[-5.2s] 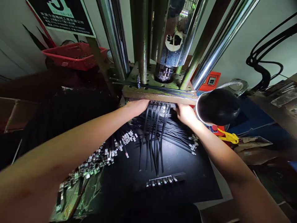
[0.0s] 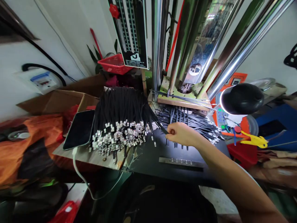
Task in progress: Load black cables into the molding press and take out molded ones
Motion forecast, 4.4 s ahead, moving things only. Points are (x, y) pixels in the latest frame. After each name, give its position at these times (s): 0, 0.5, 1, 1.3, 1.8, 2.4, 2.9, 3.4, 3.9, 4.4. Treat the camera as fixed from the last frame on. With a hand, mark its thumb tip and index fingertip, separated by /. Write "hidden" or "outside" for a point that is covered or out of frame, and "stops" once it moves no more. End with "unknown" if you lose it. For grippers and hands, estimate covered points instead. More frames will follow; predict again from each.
bunch of black cables: (160, 125) (197, 145) (232, 183) (203, 178) (194, 181) (200, 180) (204, 182) (198, 182) (192, 179) (188, 180)
right hand: (167, 136)/(169, 138) (211, 149)/(207, 150) (221, 171)/(217, 172) (190, 163)/(189, 164) (189, 166)/(188, 174) (192, 165)/(190, 168) (199, 164)/(197, 165) (200, 164)/(194, 168) (212, 165)/(203, 163) (202, 165)/(196, 155)

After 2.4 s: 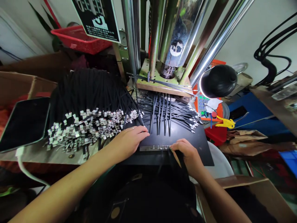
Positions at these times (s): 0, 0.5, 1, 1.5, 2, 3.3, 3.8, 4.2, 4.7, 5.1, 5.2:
slotted metal fixture bar: (159, 148) (159, 148) (159, 148) (167, 147) (165, 148) (161, 149) (161, 149) (161, 149) (161, 149) hidden hidden
slotted metal fixture bar: hidden hidden hidden (163, 87) (163, 87) hidden (185, 85) (185, 106) (185, 130) hidden hidden
bunch of black cables: (161, 115) (161, 115) (161, 115) (161, 115) (161, 115) hidden (188, 102) (182, 117) (175, 138) (183, 141) (183, 138)
bunch of black cables: (178, 162) (182, 164) (177, 163) (171, 162) (166, 164) hidden hidden hidden hidden hidden hidden
right hand: (172, 149)/(170, 152) (179, 148)/(176, 149) (180, 148)/(174, 152) (190, 147)/(182, 147) (182, 149)/(176, 140) unknown

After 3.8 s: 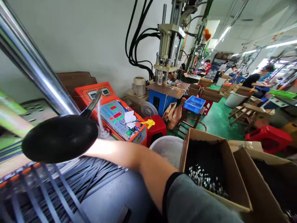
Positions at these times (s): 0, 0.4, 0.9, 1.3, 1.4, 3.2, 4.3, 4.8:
slotted metal fixture bar: (123, 215) (123, 215) (123, 215) hidden hidden (31, 168) (17, 176) hidden
slotted metal fixture bar: (23, 172) (65, 186) (105, 201) hidden hidden (109, 208) stops
bunch of black cables: (44, 198) (64, 221) outside outside outside hidden hidden hidden
bunch of black cables: hidden hidden hidden hidden hidden (57, 212) outside outside

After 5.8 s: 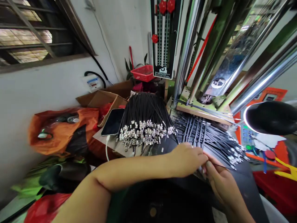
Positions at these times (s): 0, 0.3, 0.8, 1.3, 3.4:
slotted metal fixture bar: (202, 172) (195, 172) stops
bunch of black cables: hidden hidden (184, 150) hidden (189, 188)
left hand: (201, 161)/(202, 159) (152, 155)/(161, 157) (139, 136)/(148, 135) (202, 175)/(203, 181) (172, 166)/(174, 171)
right hand: (204, 163)/(199, 153) (205, 186)/(194, 181) (195, 155)/(194, 160) unknown

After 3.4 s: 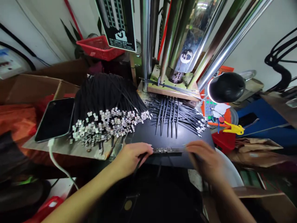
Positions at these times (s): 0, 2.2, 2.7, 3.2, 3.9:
slotted metal fixture bar: hidden (167, 89) (173, 89) (174, 89) hidden
bunch of black cables: (168, 118) (168, 118) (168, 114) (168, 119) (180, 142)
bunch of black cables: (166, 165) (159, 163) (161, 159) stops
left hand: (148, 151)/(151, 155) (144, 153)/(149, 156) (161, 102)/(164, 100) (162, 90)/(163, 91) (194, 133)/(188, 148)
right hand: (196, 154)/(189, 153) (190, 109)/(191, 113) unknown

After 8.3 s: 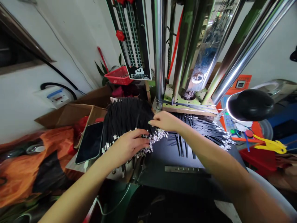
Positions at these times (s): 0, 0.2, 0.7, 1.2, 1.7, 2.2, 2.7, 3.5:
bunch of black cables: (148, 115) (160, 129) (203, 140) (233, 203) (217, 199) (212, 197) (219, 193) (211, 193)
left hand: (149, 143)/(150, 143) (162, 163)/(163, 157) unknown
right hand: (150, 123)/(155, 127) (170, 137)/(174, 138) (239, 152)/(236, 155) (226, 177)/(216, 172) (203, 175)/(194, 170) (206, 173)/(197, 169) (203, 169)/(199, 168) (207, 170)/(203, 171)

